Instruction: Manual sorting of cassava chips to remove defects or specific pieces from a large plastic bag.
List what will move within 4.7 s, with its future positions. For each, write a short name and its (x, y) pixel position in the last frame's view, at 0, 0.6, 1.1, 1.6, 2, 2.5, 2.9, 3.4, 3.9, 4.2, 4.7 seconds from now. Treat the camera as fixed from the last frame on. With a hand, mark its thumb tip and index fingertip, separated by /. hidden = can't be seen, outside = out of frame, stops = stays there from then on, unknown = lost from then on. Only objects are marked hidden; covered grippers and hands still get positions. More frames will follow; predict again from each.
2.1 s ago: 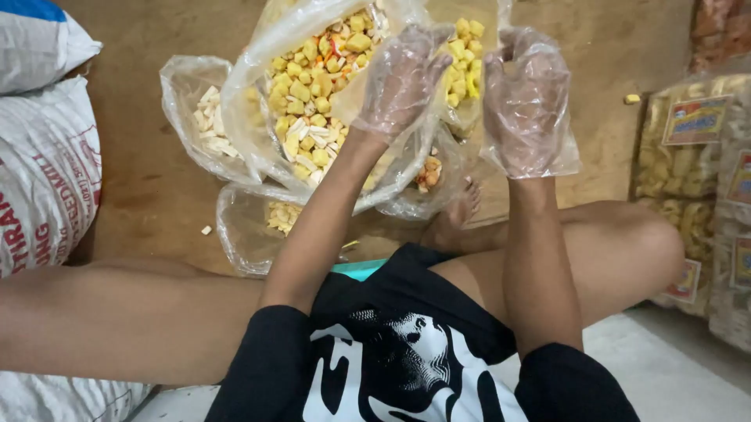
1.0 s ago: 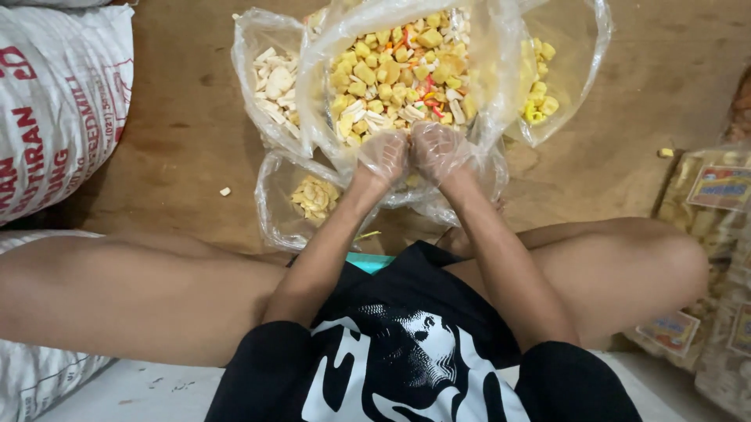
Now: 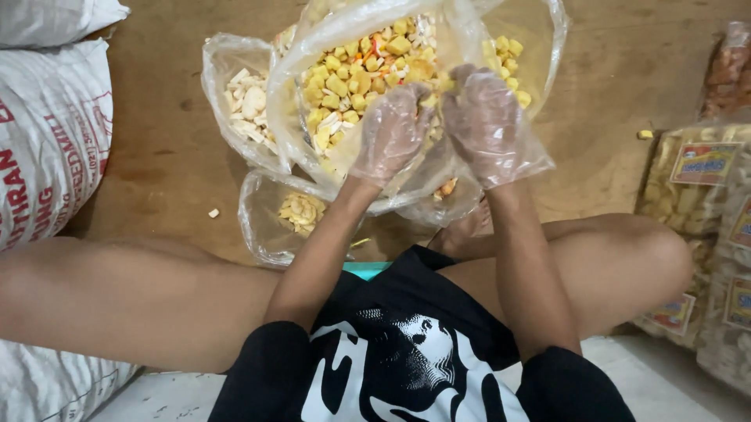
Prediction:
handful of yellow cassava chips: (439, 89) (539, 77) hidden hidden hidden hidden hidden hidden hidden hidden hidden
handful of yellow cassava chips: hidden hidden hidden hidden (333, 92) (335, 96) (352, 78) (472, 43) hidden hidden hidden
left hand: (428, 108)/(424, 94) (519, 82)/(532, 46) (444, 75)/(448, 60) (335, 106)/(326, 89) (333, 114)/(331, 89) (334, 103)/(336, 91) (356, 86)/(349, 74) (465, 57)/(468, 28) (496, 62)/(491, 56) (434, 87)/(427, 88) (335, 98)/(324, 86)
right hand: (452, 92)/(452, 72) (546, 101)/(562, 70) (485, 80)/(490, 54) (362, 113)/(362, 74) (341, 102)/(337, 87) (339, 99)/(337, 87) (358, 96)/(356, 72) (477, 52)/(484, 34) (548, 47)/(565, 22) (462, 53)/(470, 32) (365, 80)/(364, 65)

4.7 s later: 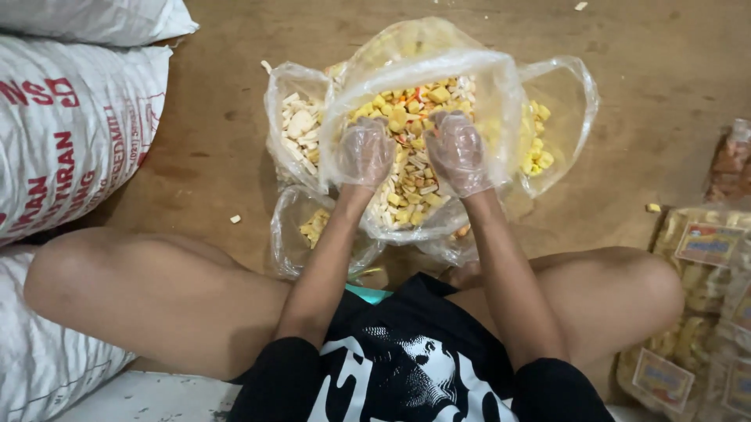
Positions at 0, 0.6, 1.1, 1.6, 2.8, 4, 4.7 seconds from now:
handful of yellow cassava chips: hidden hidden (379, 117) (396, 118) hidden hidden hidden
left hand: (394, 143)/(385, 131) (368, 131)/(366, 127) (372, 128)/(371, 125) (395, 135)/(390, 116) (549, 132)/(556, 115) (417, 132)/(415, 127) (409, 135)/(408, 126)
right hand: (428, 133)/(429, 120) (391, 129)/(382, 117) (384, 129)/(378, 115) (398, 128)/(393, 114) (617, 155)/(628, 139) (430, 124)/(435, 132) (419, 136)/(419, 128)

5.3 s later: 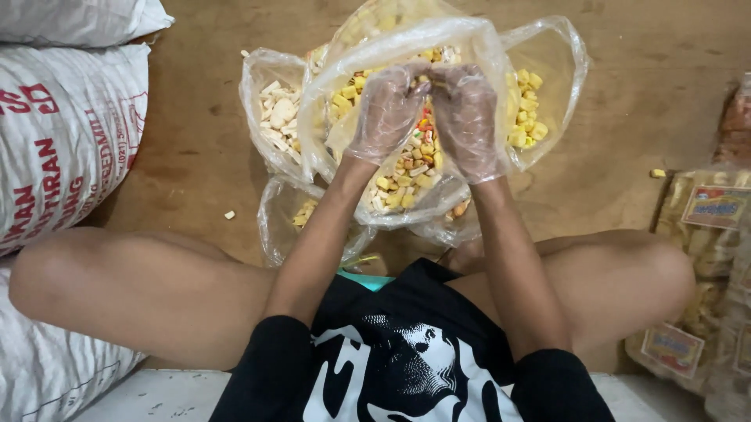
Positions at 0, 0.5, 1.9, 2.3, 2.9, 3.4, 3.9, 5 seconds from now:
handful of yellow cassava chips: (424, 81) (553, 93) hidden hidden hidden hidden hidden hidden
left hand: (426, 87)/(431, 65) (530, 94)/(540, 78) (387, 128)/(396, 121) (395, 134)/(396, 121) (402, 107)/(409, 118) (438, 105)/(436, 111) (465, 111)/(465, 114) (581, 90)/(570, 75)
right hand: (431, 86)/(426, 71) (545, 97)/(548, 82) (413, 122)/(416, 123) (411, 124)/(420, 120) (410, 121)/(416, 116) (429, 116)/(432, 111) (455, 116)/(456, 112) (583, 88)/(582, 87)

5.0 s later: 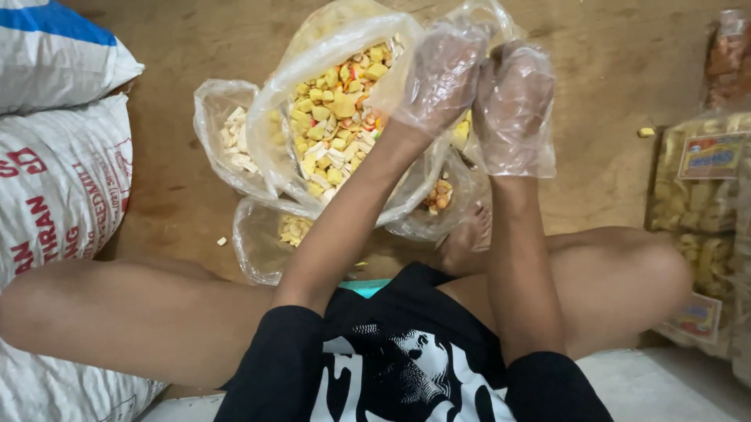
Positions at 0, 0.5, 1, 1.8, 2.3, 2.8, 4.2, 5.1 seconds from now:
left hand: (479, 57)/(469, 43) (422, 75)/(422, 77) (360, 139)/(356, 143) (366, 147)/(358, 149) (352, 141)/(349, 141) (344, 94)/(347, 98) (325, 135)/(322, 122) (300, 141)/(272, 107)
right hand: (479, 54)/(478, 54) (437, 77)/(438, 72) (378, 148)/(382, 152) (374, 148)/(377, 148) (350, 129)/(354, 126) (360, 98)/(361, 90) (371, 99)/(362, 85) (302, 115)/(311, 126)

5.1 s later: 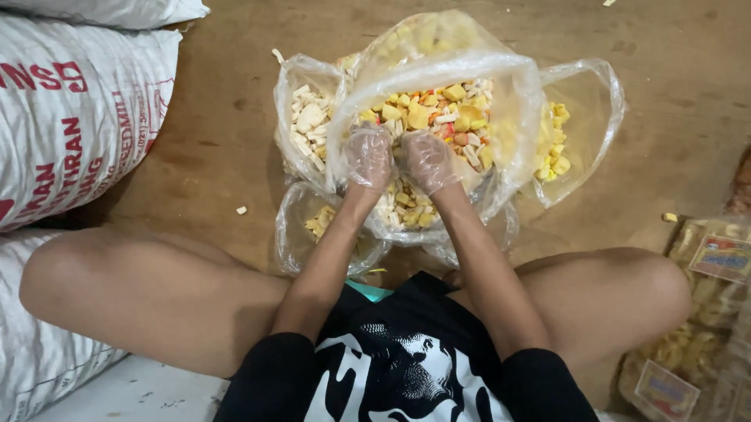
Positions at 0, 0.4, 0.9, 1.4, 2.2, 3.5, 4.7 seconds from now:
handful of yellow cassava chips: (397, 150) (406, 144) (420, 135) (485, 138) (656, 171) hidden hidden
left hand: (398, 163)/(386, 125) (390, 154)/(388, 148) (416, 147)/(415, 127) (476, 150)/(483, 125) (621, 158)/(645, 141) (489, 131)/(485, 125) (379, 141)/(378, 134)
right hand: (407, 139)/(411, 151) (397, 146)/(404, 149) (415, 147)/(421, 129) (487, 150)/(486, 127) (648, 183)/(659, 167) (497, 129)/(504, 120) (366, 130)/(356, 118)

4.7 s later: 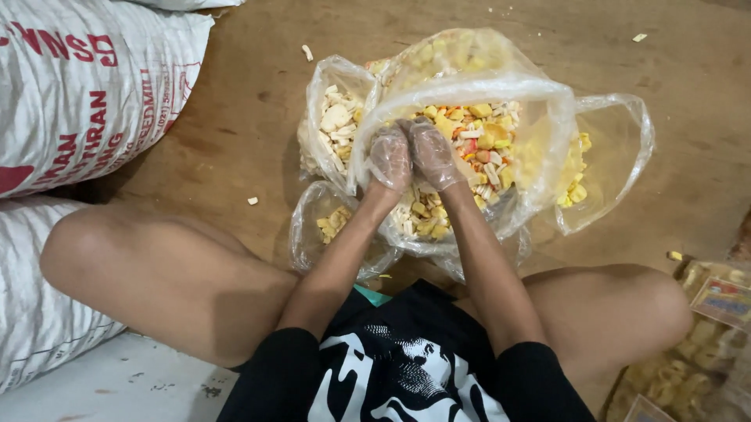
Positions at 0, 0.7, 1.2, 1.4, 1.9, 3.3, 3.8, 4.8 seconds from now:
handful of yellow cassava chips: hidden hidden (461, 132) (519, 141) (678, 192) hidden hidden hidden
left hand: (413, 152)/(412, 145) (416, 153)/(418, 138) (458, 152)/(457, 129) (515, 161)/(523, 144) (661, 199)/(673, 191) (637, 174)/(666, 166) (471, 157)/(478, 149) (408, 146)/(412, 147)
right hand: (401, 140)/(392, 126) (410, 144)/(402, 125) (459, 142)/(468, 122) (507, 133)/(519, 122) (661, 188)/(671, 175) (696, 208)/(715, 183) (559, 159)/(563, 142) (419, 133)/(415, 119)

